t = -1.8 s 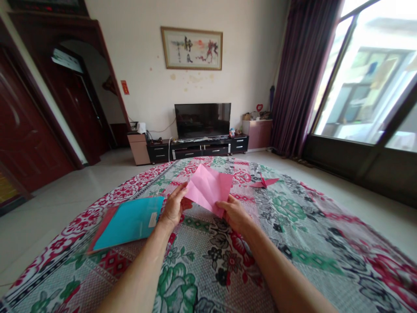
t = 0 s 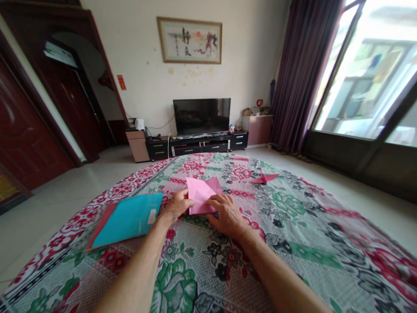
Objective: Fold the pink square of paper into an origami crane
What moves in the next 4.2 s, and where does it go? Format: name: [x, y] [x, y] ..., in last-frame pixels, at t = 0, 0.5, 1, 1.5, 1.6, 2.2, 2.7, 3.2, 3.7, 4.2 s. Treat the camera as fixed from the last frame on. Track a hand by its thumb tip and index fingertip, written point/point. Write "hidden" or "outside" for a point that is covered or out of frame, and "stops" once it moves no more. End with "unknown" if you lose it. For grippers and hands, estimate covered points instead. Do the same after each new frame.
left hand: [197, 203]/[201, 194] [190, 203]/[191, 184] [193, 202]/[197, 196] [197, 207]/[199, 197] [196, 209]/[200, 198] [195, 213]/[199, 200] [193, 213]/[197, 209] [193, 211]/[193, 215] [195, 209]/[190, 215] [196, 210]/[198, 206]
right hand: [209, 216]/[204, 206] [216, 215]/[207, 207] [228, 208]/[219, 209] [223, 206]/[216, 205] [222, 202]/[216, 199] [232, 214]/[225, 217] [224, 202]/[222, 203] [224, 199]/[222, 200] [223, 199]/[220, 194] [222, 197]/[224, 190]

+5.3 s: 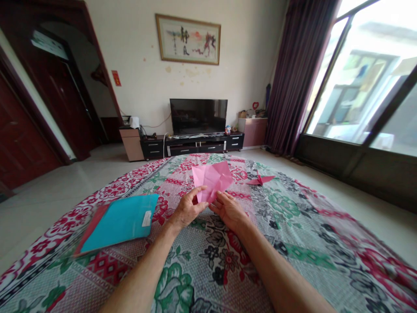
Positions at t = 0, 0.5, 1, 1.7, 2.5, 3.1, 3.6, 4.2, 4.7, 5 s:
pink square of paper: [212, 181] [216, 179] [216, 179] [217, 180] [205, 212] [205, 223] stops
left hand: [207, 202]/[206, 188] [206, 200]/[201, 182] [212, 205]/[209, 185] [207, 198]/[202, 182] [198, 195]/[202, 190] [203, 203]/[204, 191] [197, 197]/[199, 191] [190, 200]/[198, 200] [192, 201]/[201, 201] [195, 203]/[204, 204]
right hand: [216, 192]/[218, 193] [219, 189]/[221, 191] [219, 188]/[221, 192] [218, 191]/[218, 191] [214, 214]/[216, 216] [214, 211]/[211, 205] [215, 219]/[206, 214] stops

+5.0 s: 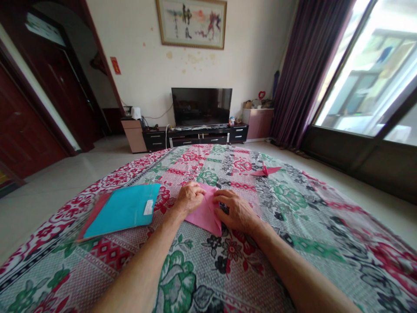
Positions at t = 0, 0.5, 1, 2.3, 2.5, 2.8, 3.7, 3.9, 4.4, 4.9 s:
left hand: [198, 193]/[206, 194] [207, 197]/[207, 195] [206, 197]/[206, 195] [202, 195]/[206, 194] [199, 193]/[204, 192] [197, 190]/[203, 187] [207, 195]/[210, 196] [207, 195]/[210, 196] [209, 197]/[210, 197] [217, 205]/[211, 198]
right hand: [218, 209]/[210, 203] [216, 213]/[211, 203] [216, 223]/[211, 208] [218, 231]/[211, 210] [218, 231]/[211, 210] [218, 231]/[212, 210] [218, 229]/[212, 211] [218, 232]/[211, 212] [219, 234]/[214, 217] [219, 235]/[220, 218]

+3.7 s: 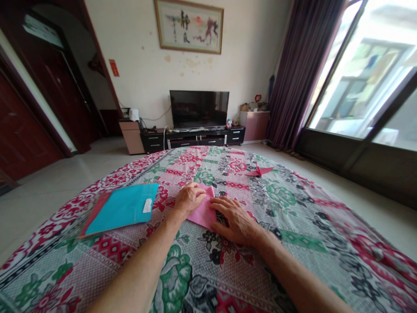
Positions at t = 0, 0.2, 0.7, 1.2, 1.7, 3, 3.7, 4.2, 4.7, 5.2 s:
pink square of paper: [203, 210] [204, 209] [205, 210] [206, 211] [207, 209] [207, 208] [205, 210] [205, 208] [200, 203] [208, 195]
left hand: [204, 194]/[206, 194] [204, 194]/[206, 195] [206, 196]/[207, 195] [213, 203]/[207, 197] [213, 205]/[207, 198] [214, 207]/[209, 193] [205, 196]/[207, 196] [199, 195]/[207, 191] [189, 189]/[194, 179] [194, 184]/[189, 177]
right hand: [213, 225]/[208, 208] [213, 227]/[207, 209] [214, 229]/[210, 213] [214, 230]/[216, 215] [212, 228]/[211, 198] [217, 198]/[210, 189] [214, 213]/[211, 188] [214, 226]/[214, 186] [216, 207]/[212, 180] [223, 193]/[227, 178]

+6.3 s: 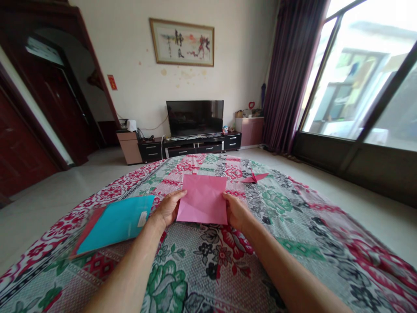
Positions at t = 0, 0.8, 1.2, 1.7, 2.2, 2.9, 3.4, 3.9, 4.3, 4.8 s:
pink square of paper: [203, 199] [200, 202] [200, 203] [200, 203] [200, 204] [201, 204] [198, 196] [198, 194] [197, 193] [198, 197]
left hand: [189, 193]/[192, 192] [186, 189]/[192, 191] [186, 190]/[192, 192] [187, 191]/[192, 191] [186, 189]/[191, 191] [185, 189]/[186, 192] [182, 186]/[184, 189] stops
right hand: [221, 195]/[220, 194] [220, 198]/[217, 197] [221, 198]/[217, 196] [222, 198]/[219, 196] [221, 198]/[218, 197] [221, 195]/[216, 194] [217, 198]/[214, 196] [217, 200]/[217, 197] [217, 206]/[212, 193] [217, 198]/[213, 196]

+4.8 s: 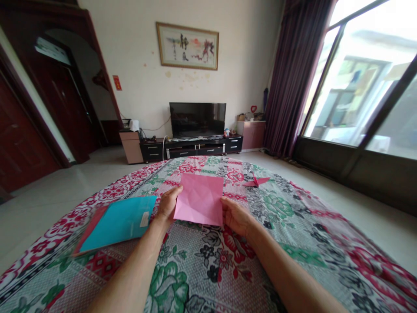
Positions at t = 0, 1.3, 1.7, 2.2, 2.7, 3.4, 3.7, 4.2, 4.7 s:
pink square of paper: [200, 199] [199, 192] [200, 192] [199, 197] [201, 200] [204, 204] [204, 207] [206, 203] [208, 200]
left hand: [184, 187]/[185, 190] [183, 185]/[185, 186] [184, 185]/[185, 187] [184, 188]/[184, 192] [187, 192]/[188, 195] [190, 196]/[187, 202] [191, 199]/[193, 194] [188, 213]/[198, 200] [191, 208]/[199, 196]
right hand: [219, 200]/[215, 199] [219, 202]/[218, 200] [219, 203]/[220, 199] [224, 207]/[227, 193] [222, 210]/[214, 198] [229, 216]/[216, 213] [226, 217]/[217, 217] [225, 210]/[233, 217] [226, 205]/[234, 214]

